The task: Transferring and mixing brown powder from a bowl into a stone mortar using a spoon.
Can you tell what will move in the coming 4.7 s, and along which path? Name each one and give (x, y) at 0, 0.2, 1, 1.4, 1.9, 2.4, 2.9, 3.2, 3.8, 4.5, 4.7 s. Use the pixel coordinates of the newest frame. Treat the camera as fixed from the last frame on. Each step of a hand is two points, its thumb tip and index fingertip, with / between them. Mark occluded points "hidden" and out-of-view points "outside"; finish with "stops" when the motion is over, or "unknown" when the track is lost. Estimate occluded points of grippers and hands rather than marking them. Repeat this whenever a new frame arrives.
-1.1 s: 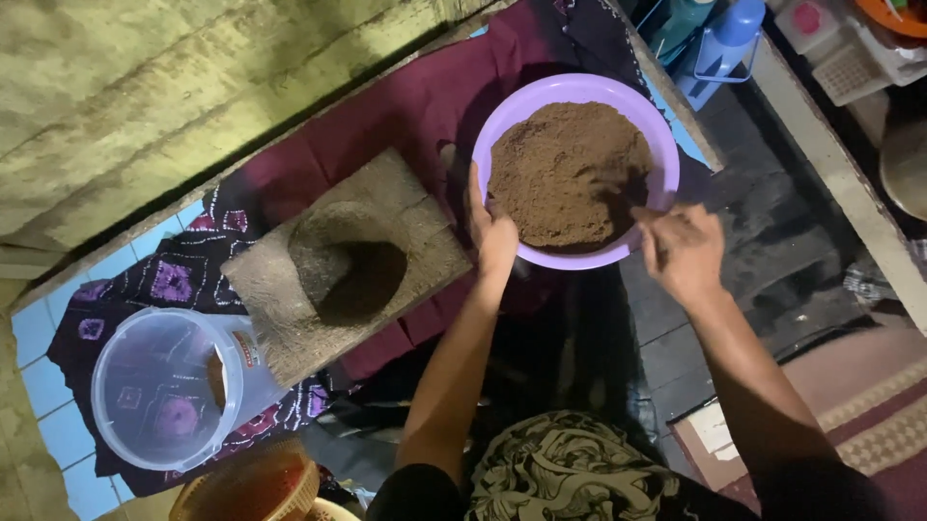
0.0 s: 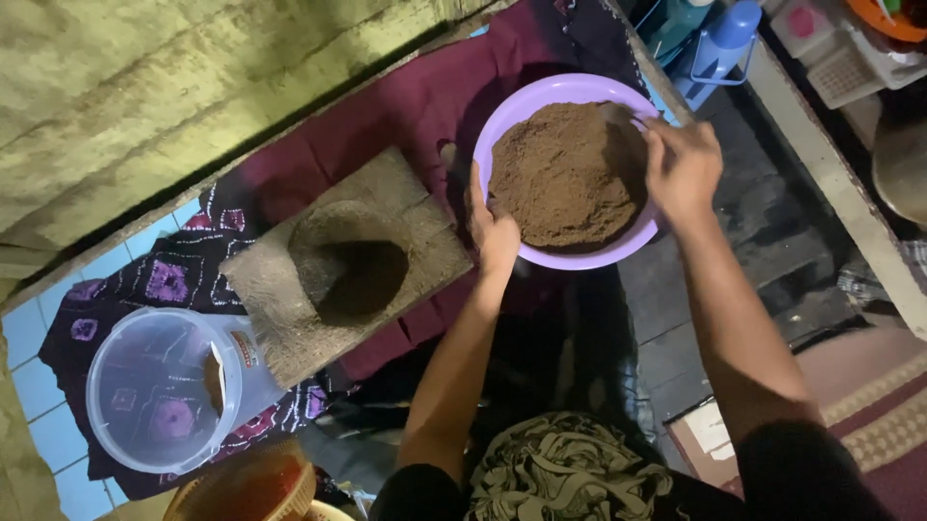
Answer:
metal spoon: (639, 123) (595, 123) (599, 198) (602, 184) (608, 140) (594, 200) (604, 242) (618, 213) (581, 176) (348, 268) (346, 304)
left hand: (488, 202)/(469, 160) (488, 204)/(470, 163) (489, 200)/(471, 161) (489, 204)/(471, 164) (488, 205)/(472, 163) (489, 204)/(472, 166) (486, 204)/(470, 165) (489, 203)/(471, 164) (429, 207)/(421, 156) (300, 258)/(267, 237) (301, 267)/(264, 243)
right hand: (651, 130)/(643, 125) (596, 129)/(586, 132) (614, 206)/(608, 206) (614, 197)/(609, 201) (620, 141)/(614, 142) (602, 219)/(596, 213) (627, 255)/(612, 247) (644, 230)/(626, 221) (618, 164)/(604, 165) (347, 279)/(342, 280) (361, 345)/(354, 341)

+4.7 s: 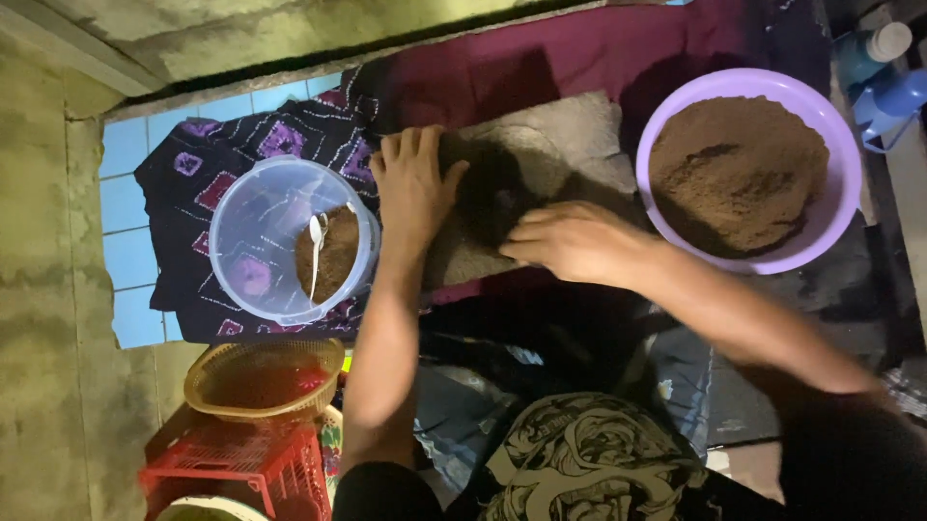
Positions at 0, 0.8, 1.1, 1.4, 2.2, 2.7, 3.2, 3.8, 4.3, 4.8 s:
metal spoon: (519, 217) (532, 224) (557, 197) (562, 202) (540, 238) (539, 231) (545, 209) (561, 156) (569, 153) (642, 141)
left hand: (466, 169)/(441, 132) (462, 188)/(441, 161) (464, 191)/(441, 164) (465, 191)/(442, 165) (462, 168)/(441, 144) (463, 162)/(439, 130) (461, 151)/(442, 117) (424, 167)/(442, 137) (462, 164)/(513, 128) (526, 142)/(585, 110)
right hand: (519, 262)/(511, 257) (548, 257)/(528, 255) (577, 217)/(558, 210) (586, 232)/(577, 223) (562, 236)/(552, 237) (569, 215)/(554, 221) (582, 194)/(564, 198) (605, 134)/(586, 139) (611, 123)/(597, 139) (700, 114)/(670, 132)

